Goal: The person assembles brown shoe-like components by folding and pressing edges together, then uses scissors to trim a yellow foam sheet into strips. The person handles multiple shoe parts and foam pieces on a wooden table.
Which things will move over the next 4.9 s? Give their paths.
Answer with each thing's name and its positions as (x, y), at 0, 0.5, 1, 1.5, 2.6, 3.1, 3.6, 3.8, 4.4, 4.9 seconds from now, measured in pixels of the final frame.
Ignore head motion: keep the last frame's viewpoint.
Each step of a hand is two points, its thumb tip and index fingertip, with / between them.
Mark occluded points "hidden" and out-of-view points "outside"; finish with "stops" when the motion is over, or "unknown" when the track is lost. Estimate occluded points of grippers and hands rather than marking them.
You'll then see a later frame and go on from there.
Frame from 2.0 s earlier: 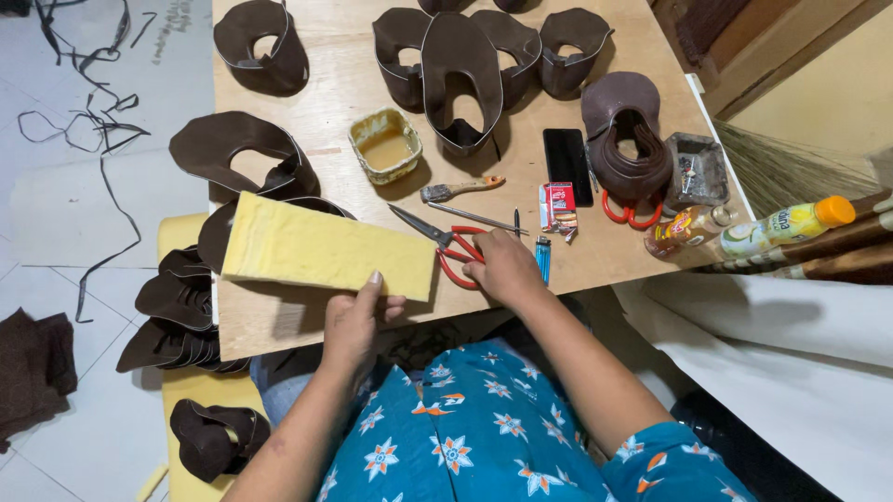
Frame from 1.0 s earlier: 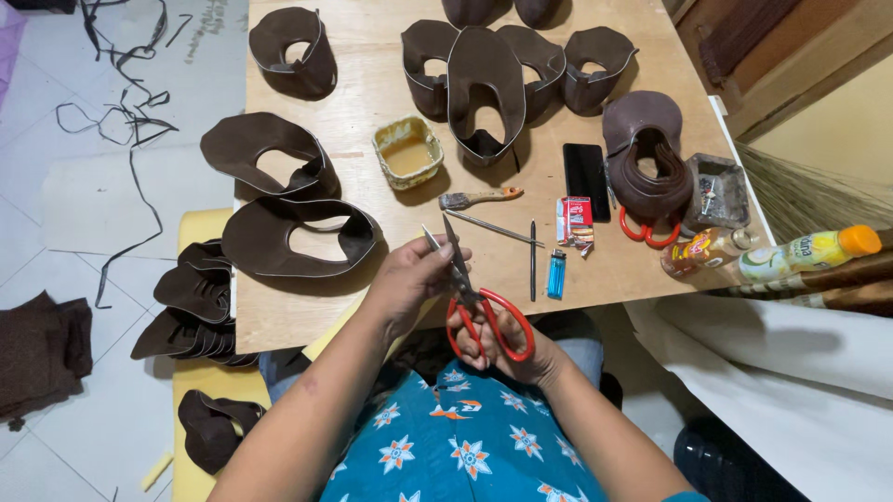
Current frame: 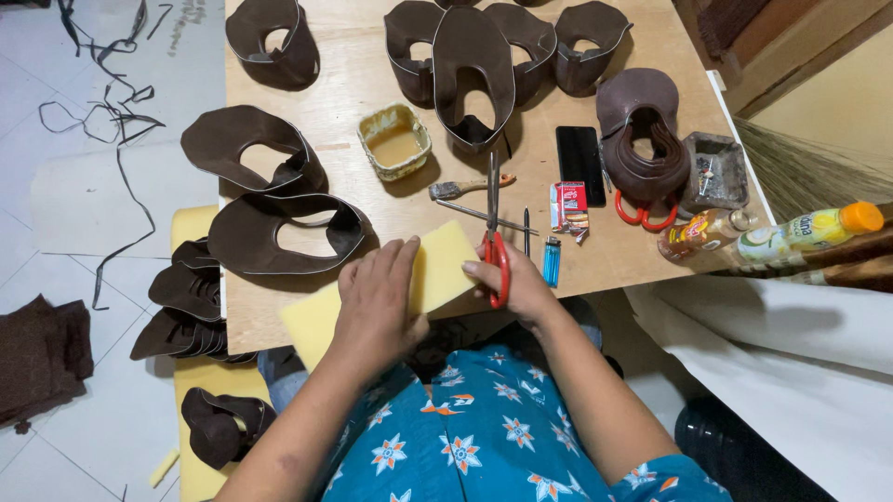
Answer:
yellow foam sheet: (380, 296) (410, 201) (235, 173) (279, 222) (294, 259) (358, 251) (348, 227) (424, 259) (400, 171) (286, 255)
red-handled scissors: (494, 240) (545, 226) (475, 267) (442, 289) (461, 270) (497, 229) (485, 246) (514, 195) (568, 197) (451, 276)
left hand: (422, 316)/(412, 239) (390, 269)/(375, 236) (333, 220)/(343, 210) (324, 230)/(342, 224) (382, 264)/(377, 246) (420, 288)/(430, 288) (394, 284)/(404, 275) (410, 321)/(418, 312) (414, 272)/(407, 276) (348, 243)/(365, 231)
right hand: (468, 266)/(474, 254) (515, 238)/(513, 229) (465, 294)/(466, 274) (431, 318)/(435, 300) (475, 272)/(439, 289) (464, 267)/(457, 246) (468, 260)/(462, 261) (496, 212)/(488, 199) (516, 208)/(516, 201) (441, 290)/(436, 290)

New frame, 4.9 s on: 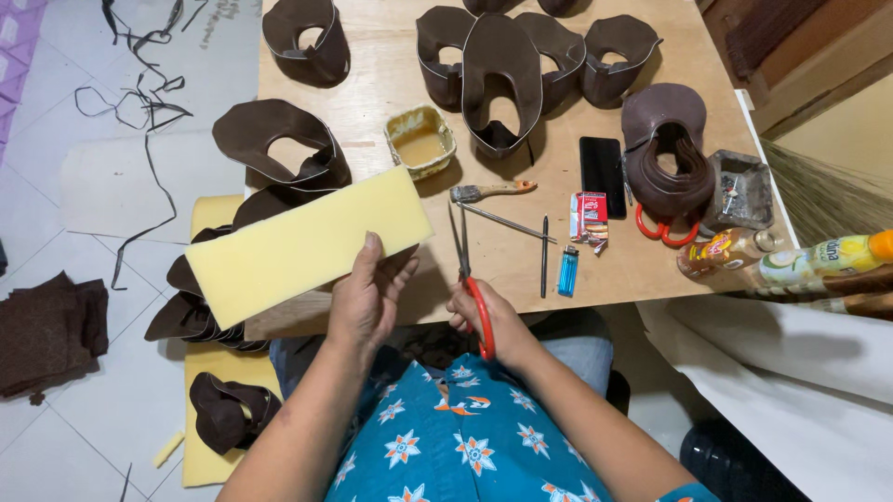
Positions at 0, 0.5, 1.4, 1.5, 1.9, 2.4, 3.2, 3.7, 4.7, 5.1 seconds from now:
yellow foam sheet: (310, 247) (316, 256) (325, 261) (326, 261) (328, 261) (347, 268) (350, 273) (319, 265) (332, 264) (345, 273)
red-handled scissors: (467, 279) (452, 295) (453, 291) (453, 292) (453, 294) (457, 282) (457, 282) (449, 296) stops
left hand: (370, 239)/(387, 228) (381, 247)/(399, 236) (387, 252)/(403, 241) (387, 252)/(403, 242) (386, 251)/(404, 245) (407, 267)/(422, 264) (412, 271)/(428, 270) (387, 252)/(400, 245) (399, 257)/(408, 255) (415, 269)/(421, 265)
right hand: (457, 292)/(451, 292) (438, 316)/(442, 301) (443, 306)/(449, 322) (443, 306)/(449, 324) (441, 308)/(449, 325) (445, 293)/(446, 307) (448, 292)/(446, 313) (440, 307)/(436, 312) (439, 310)/(447, 328) (442, 304)/(445, 317)

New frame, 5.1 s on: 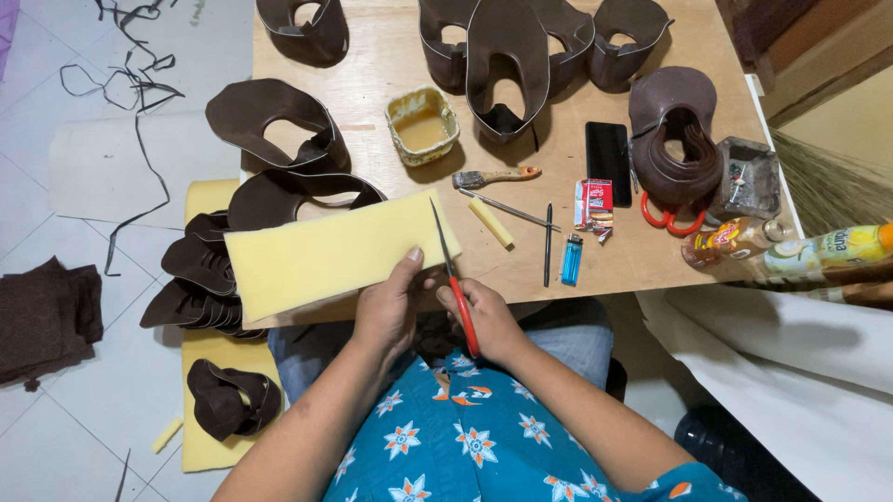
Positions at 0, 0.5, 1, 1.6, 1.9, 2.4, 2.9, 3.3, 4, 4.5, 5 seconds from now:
yellow foam sheet: (342, 257) (345, 252) (311, 241) (325, 246) (330, 241) (349, 250) (352, 255) (322, 245) (335, 243) (344, 252) (335, 234)
yellow foam strip: hidden hidden hidden hidden hidden hidden (454, 229) hidden hidden (397, 183) (397, 183)
left hand: (415, 254)/(421, 250) (417, 254)/(425, 254) (381, 232)/(391, 226) (395, 238)/(399, 232) (384, 237)/(397, 233) (407, 252)/(413, 246) (411, 255)/(418, 251) (384, 234)/(390, 227) (398, 238)/(400, 229) (407, 248)/(410, 240) (377, 232)/(387, 223)

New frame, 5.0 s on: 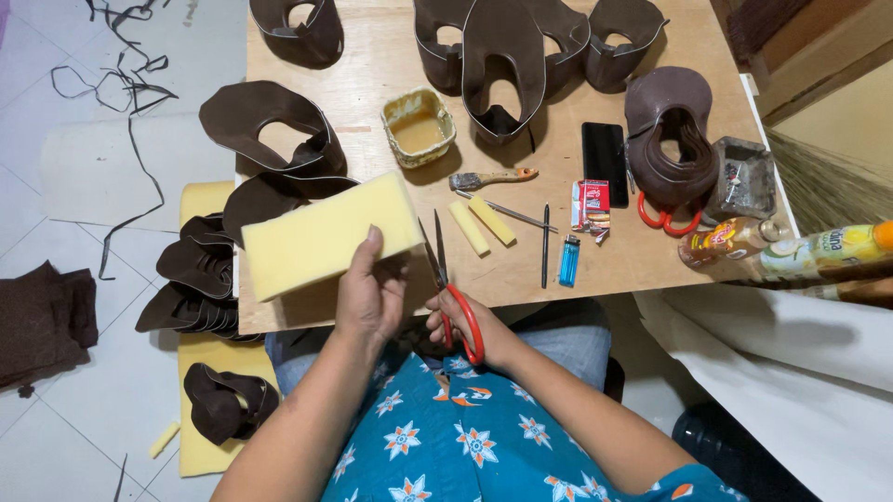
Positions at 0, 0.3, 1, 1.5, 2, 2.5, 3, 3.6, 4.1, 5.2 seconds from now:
yellow foam sheet: (332, 236) (345, 236) (309, 246) (345, 255) (351, 254) (327, 246) (326, 240) (337, 241) (340, 238) (327, 238)
red-handled scissors: (445, 287) (464, 270) (437, 287) (446, 275) (447, 273) (449, 276) (441, 285) (446, 281) (443, 280) (441, 287)
left hand: (374, 234)/(384, 225) (368, 249)/(396, 230) (381, 235)/(381, 225) (409, 251)/(413, 246) (413, 255)/(416, 253) (391, 244)/(400, 241) (387, 239)/(391, 230) (396, 239)/(399, 232) stops
right hand: (450, 291)/(431, 303) (466, 280)/(440, 279) (428, 305)/(426, 298) (436, 288)/(440, 305) (437, 284)/(440, 305) (441, 284)/(434, 301) (429, 302)/(432, 297) (434, 294)/(443, 312) (433, 292)/(439, 307) (431, 301)/(431, 306)

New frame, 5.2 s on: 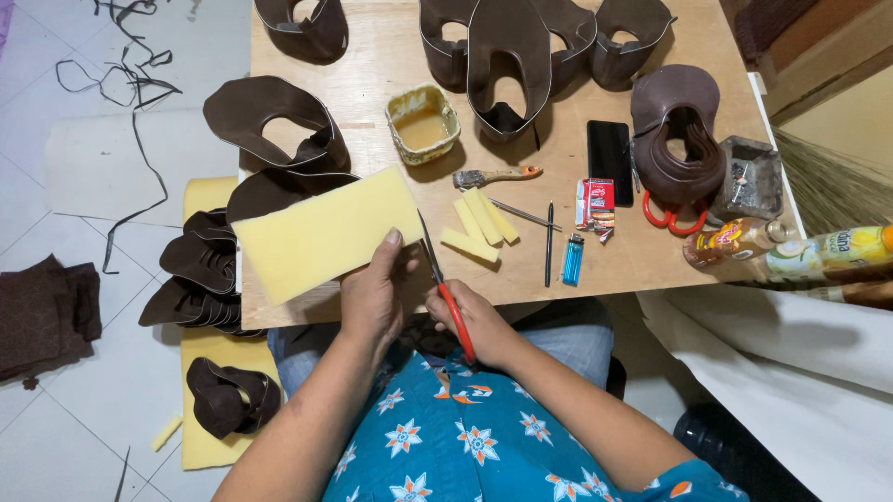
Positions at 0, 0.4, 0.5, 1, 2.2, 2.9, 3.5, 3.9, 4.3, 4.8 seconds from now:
yellow foam sheet: (328, 234) (339, 236) (343, 237) (341, 234) (331, 236) (347, 242) (348, 240) (372, 250) (359, 247) (339, 235)
left hand: (391, 237)/(398, 234) (400, 242)/(404, 236) (403, 243)/(406, 236) (380, 236)/(388, 230) (380, 233)/(384, 224) (397, 243)/(398, 232) (393, 238)/(396, 233) (416, 254)/(420, 254) (405, 249)/(414, 249) (386, 238)/(391, 230)

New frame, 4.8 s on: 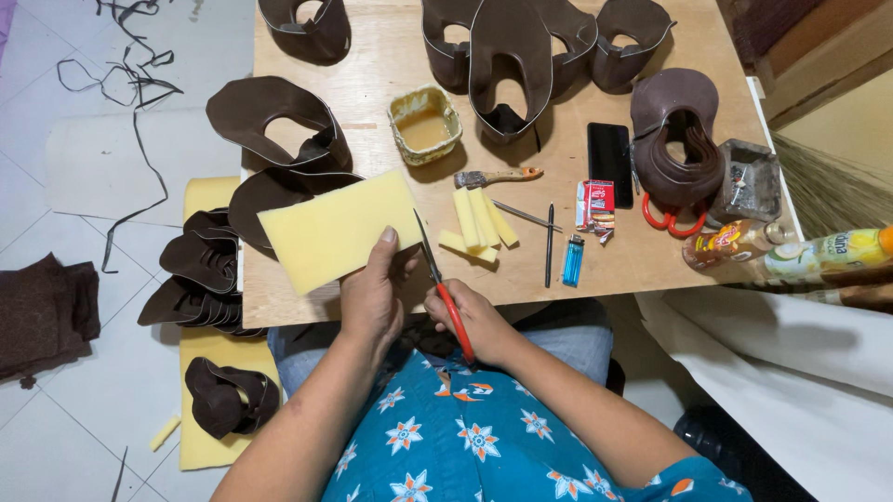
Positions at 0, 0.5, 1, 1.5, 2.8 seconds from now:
yellow foam sheet: (340, 231) (354, 235) (353, 235) (379, 248) (601, 163)
red-handled scissors: (440, 284) (443, 278) (443, 281) (450, 271) (543, 226)
left hand: (387, 235)/(392, 227) (397, 241)/(399, 232) (395, 236)/(398, 230) (415, 255)/(420, 250) (413, 257)/(412, 260)
right hand: (430, 299)/(431, 305) (431, 293)/(439, 306) (431, 295)/(444, 311) (438, 282)/(441, 300) (537, 244)/(570, 235)

